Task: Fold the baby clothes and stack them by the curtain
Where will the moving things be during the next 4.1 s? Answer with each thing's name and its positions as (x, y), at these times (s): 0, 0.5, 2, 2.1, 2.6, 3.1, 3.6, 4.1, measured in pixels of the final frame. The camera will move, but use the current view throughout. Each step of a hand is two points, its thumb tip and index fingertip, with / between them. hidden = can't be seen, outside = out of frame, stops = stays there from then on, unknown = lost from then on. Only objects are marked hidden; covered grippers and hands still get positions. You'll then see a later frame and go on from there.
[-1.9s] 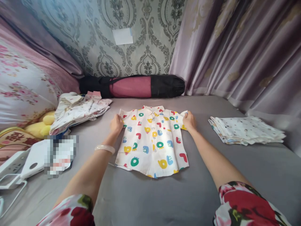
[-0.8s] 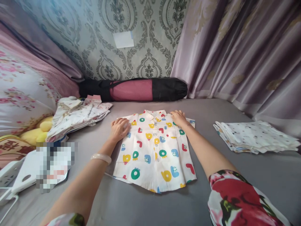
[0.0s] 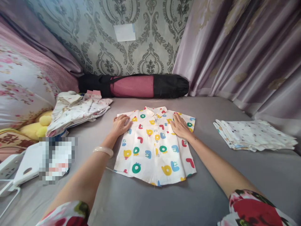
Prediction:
left hand: (131, 122)/(130, 118) (123, 127)/(121, 126) (124, 156)/(124, 153) (123, 156)/(124, 154) (122, 156)/(123, 155) (165, 164)/(159, 146) (170, 162)/(165, 145) (170, 163)/(165, 146)
right hand: (171, 122)/(172, 115) (181, 149)/(180, 138) (190, 157)/(188, 153) (189, 158)/(185, 152) (193, 155)/(191, 159) (166, 154)/(164, 141) (164, 137)/(164, 128) (164, 118)/(165, 113)

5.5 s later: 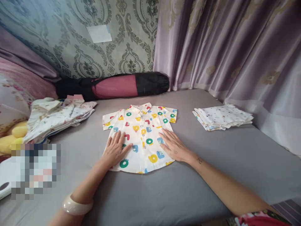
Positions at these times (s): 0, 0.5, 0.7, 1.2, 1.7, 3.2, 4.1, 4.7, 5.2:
left hand: (131, 145)/(125, 133) (123, 136)/(119, 134) (130, 128)/(127, 126) (167, 119)/(167, 119) (179, 116)/(176, 116) (174, 114)/(174, 113) (149, 112)/(147, 116) (145, 113)/(144, 115) (144, 113)/(142, 116)
right hand: (161, 145)/(159, 134) (165, 143)/(163, 133) (173, 137)/(169, 132) (176, 138)/(179, 141) (176, 140)/(177, 142) (174, 142)/(172, 134) (171, 146)/(167, 132) (171, 150)/(162, 137) (164, 149)/(160, 148)

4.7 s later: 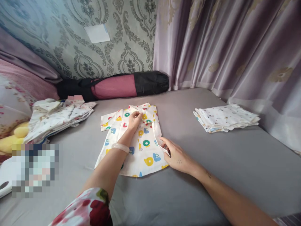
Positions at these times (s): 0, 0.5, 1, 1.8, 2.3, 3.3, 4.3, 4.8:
left hand: (142, 114)/(141, 116) (142, 114)/(140, 117) (142, 115)/(140, 116) (140, 115)/(141, 111) (140, 115)/(140, 110) (144, 114)/(144, 110) (138, 109)/(144, 111) (130, 109)/(135, 111)
right hand: (167, 153)/(158, 139) (160, 152)/(156, 151) (148, 141)/(152, 128) (146, 123)/(148, 116) (147, 119)/(149, 113) (155, 110)/(155, 106) (155, 107)/(156, 104) (144, 113)/(150, 108)

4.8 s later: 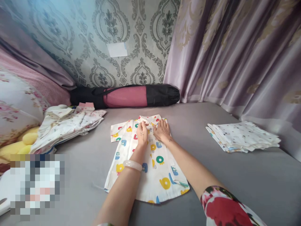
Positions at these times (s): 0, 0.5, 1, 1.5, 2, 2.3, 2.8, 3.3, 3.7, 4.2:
right hand: (154, 126)/(160, 120) (155, 126)/(160, 120) (152, 124)/(157, 119) (150, 125)/(155, 120) (137, 127)/(139, 121) (134, 125)/(136, 120) (138, 123)/(141, 118) (150, 127)/(153, 122) (156, 139)/(157, 130) (157, 158)/(157, 145)

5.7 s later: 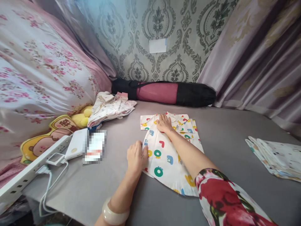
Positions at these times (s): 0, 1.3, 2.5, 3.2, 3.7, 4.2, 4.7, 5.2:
white baby shirt with colorful letters: (171, 151) (171, 148) (180, 154) stops
left hand: (145, 146)/(143, 146) (143, 146)/(142, 151) (153, 145)/(152, 147) (157, 150)/(159, 149) (169, 164)/(169, 150) (170, 167)/(170, 152) (169, 165)/(166, 148) (165, 161)/(166, 150)
right hand: (157, 120)/(160, 116) (143, 126)/(142, 123) (170, 125)/(171, 121) (179, 127)/(180, 122) (159, 124)/(160, 119) (159, 123)/(160, 118) (162, 123)/(163, 118) (166, 121)/(165, 117)

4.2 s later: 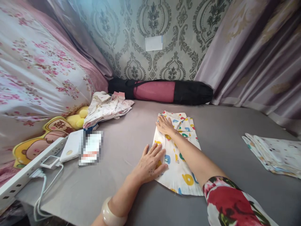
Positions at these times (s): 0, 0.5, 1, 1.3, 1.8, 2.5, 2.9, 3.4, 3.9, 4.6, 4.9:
left hand: (167, 166)/(167, 152) (166, 164)/(163, 147) (163, 161)/(163, 149) (155, 151)/(158, 146) (148, 147)/(150, 145) (147, 146)/(149, 145) (147, 146)/(149, 145) (147, 146)/(149, 145) (148, 147)/(150, 145) (160, 159)/(164, 152) (160, 159)/(164, 152)
right hand: (157, 122)/(158, 117) (159, 122)/(160, 117) (164, 120)/(163, 115) (179, 120)/(177, 119) (181, 122)/(179, 123) (174, 122)/(174, 122) (170, 124)/(169, 122) (169, 128)/(164, 122) (167, 126)/(162, 124) (157, 123)/(160, 117) (156, 120)/(160, 116)

